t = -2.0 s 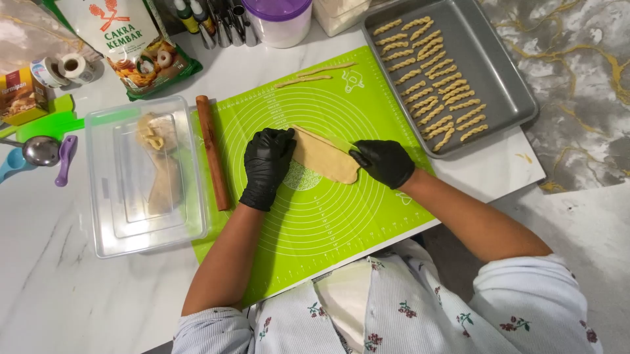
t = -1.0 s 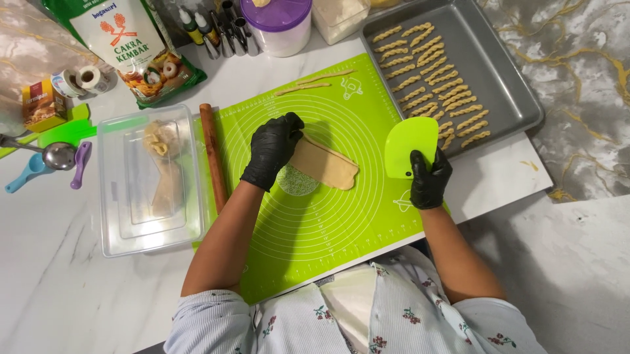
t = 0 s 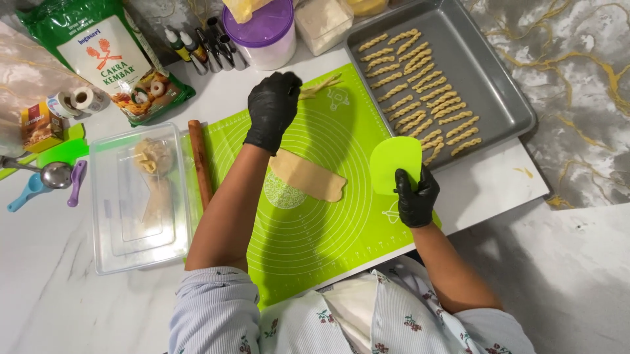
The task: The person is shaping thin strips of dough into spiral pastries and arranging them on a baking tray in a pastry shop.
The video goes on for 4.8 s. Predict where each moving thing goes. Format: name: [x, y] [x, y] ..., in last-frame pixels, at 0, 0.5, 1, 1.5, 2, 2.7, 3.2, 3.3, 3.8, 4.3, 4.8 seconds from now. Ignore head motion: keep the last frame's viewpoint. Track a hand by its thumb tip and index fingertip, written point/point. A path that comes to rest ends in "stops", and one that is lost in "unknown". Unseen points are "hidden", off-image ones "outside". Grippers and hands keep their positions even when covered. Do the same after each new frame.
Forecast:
green plastic dough scraper: [396, 164] [359, 158] [276, 136] [271, 137] [270, 138] [262, 139] [268, 140] [277, 141] [264, 139] [298, 149] [294, 147]
left hand: [297, 90]/[298, 85] [272, 132]/[273, 119] [277, 160]/[270, 147] [275, 161]/[270, 148] [276, 158]/[270, 147] [277, 162]/[262, 152] stops
right hand: [398, 170]/[404, 164] [361, 158]/[373, 138] [284, 140]/[281, 125] [283, 143]/[275, 126] [279, 146]/[275, 132] [271, 147]/[268, 133] [281, 148]/[278, 134] [289, 151]/[285, 138] [277, 148]/[270, 132] [316, 162]/[304, 144] [309, 158]/[299, 140]

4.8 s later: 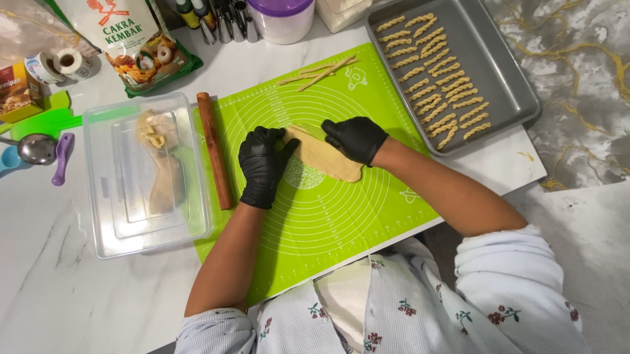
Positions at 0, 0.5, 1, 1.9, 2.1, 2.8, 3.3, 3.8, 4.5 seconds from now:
green plastic dough scraper: [313, 130] [314, 131] [336, 143] [324, 140] [339, 146] [306, 129] [363, 142] [397, 129] [416, 125]
thin dough strip: hidden hidden [327, 142] [327, 142] [327, 142] [327, 142] [327, 142] [355, 150] [391, 56]
left hand: [296, 144]/[281, 136] [295, 145]/[280, 137] [296, 144]/[281, 138] [297, 143]/[281, 137] [296, 144]/[281, 138] [295, 144]/[279, 139] [290, 132]/[288, 114] [309, 128]/[305, 124] [366, 27]/[372, 26]
right hand: [329, 142]/[319, 123] [331, 142]/[323, 123] [349, 154]/[340, 135] [341, 155]/[334, 135] [351, 157]/[349, 142] [320, 139]/[316, 125] [367, 150]/[376, 135] [397, 129]/[407, 122] [420, 129]/[422, 125]

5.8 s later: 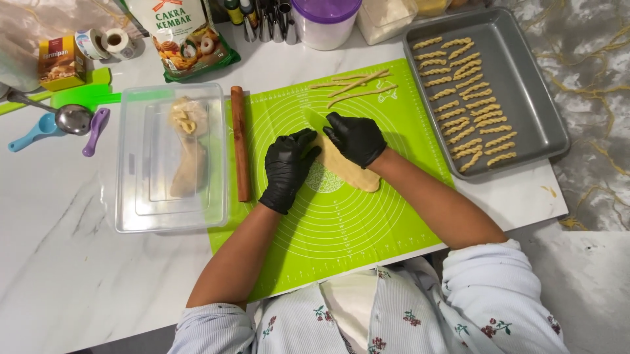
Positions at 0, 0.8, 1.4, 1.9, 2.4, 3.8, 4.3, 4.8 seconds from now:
green plastic dough scraper: [318, 121] [301, 118] [322, 128] [307, 120] [332, 138] [358, 149] [343, 139] [361, 155]
right hand: [328, 131]/[327, 114] [313, 129]/[310, 121] [333, 139]/[330, 127] [316, 130]/[312, 115] [347, 150]/[341, 134] [371, 161]/[364, 143] [356, 153]/[348, 136] [372, 167]/[375, 155]

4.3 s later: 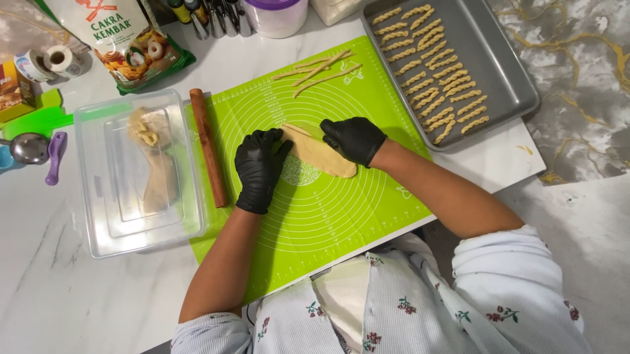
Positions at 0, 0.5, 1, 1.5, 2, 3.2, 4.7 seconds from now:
green plastic dough scraper: [313, 130] [334, 144] [344, 146] [399, 143] [404, 147] [373, 142] [269, 120]
thin dough strip: [303, 134] [303, 134] [303, 134] [333, 146] [351, 126] [320, 76] [320, 76]
left hand: [290, 144]/[279, 136] [290, 145]/[278, 137] [284, 140]/[278, 135] [296, 133]/[295, 121] [327, 105]/[326, 99] [283, 114]/[283, 100] [286, 146]/[278, 135]
right hand: [328, 142]/[318, 125] [347, 154]/[347, 142] [355, 156]/[355, 142] [398, 146]/[408, 139] [403, 151]/[414, 146] [376, 148]/[388, 140] [284, 132]/[274, 116]

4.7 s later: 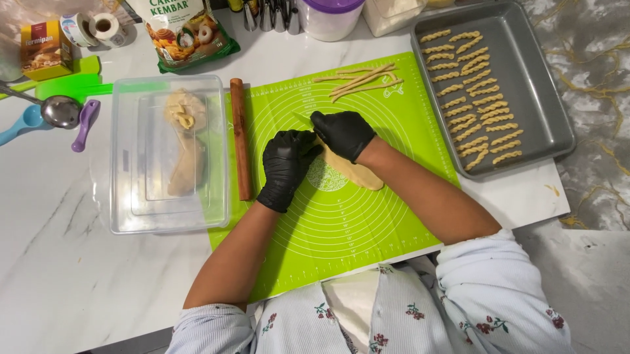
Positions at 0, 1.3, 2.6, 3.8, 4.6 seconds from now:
green plastic dough scraper: [305, 119] [316, 123] [351, 147] [339, 139] [401, 164]
left hand: [320, 148]/[314, 136] [320, 148]/[314, 137] [321, 148]/[313, 136] [319, 147]/[313, 136] [315, 133]/[316, 113]
right hand: [318, 133]/[311, 117] [327, 136]/[323, 119] [364, 165]/[360, 143] [349, 150]/[351, 137] [402, 169]/[410, 160]

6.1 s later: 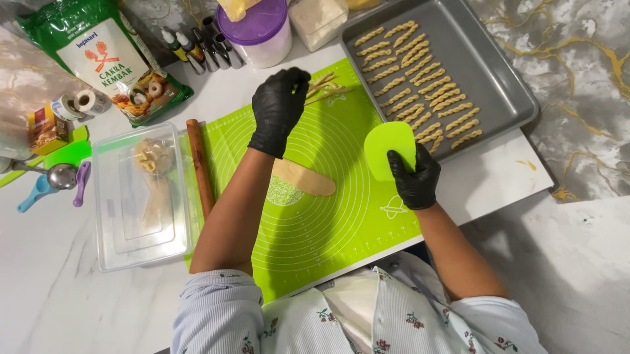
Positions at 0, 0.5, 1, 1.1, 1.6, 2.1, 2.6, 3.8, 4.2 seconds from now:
green plastic dough scraper: [390, 150] [353, 151] [264, 142] [261, 141] [264, 140] [263, 142] [247, 141] [276, 144] [281, 146]
left hand: [307, 81]/[306, 78] [262, 139]/[262, 128] [265, 166]/[254, 155] stops
right hand: [387, 151]/[397, 147] [355, 156]/[368, 148] [274, 148]/[273, 132] [271, 148]/[269, 133] [277, 149]/[270, 132] [277, 151]/[270, 136] [260, 149]/[253, 136] [285, 149]/[291, 139] [295, 155]/[290, 138]

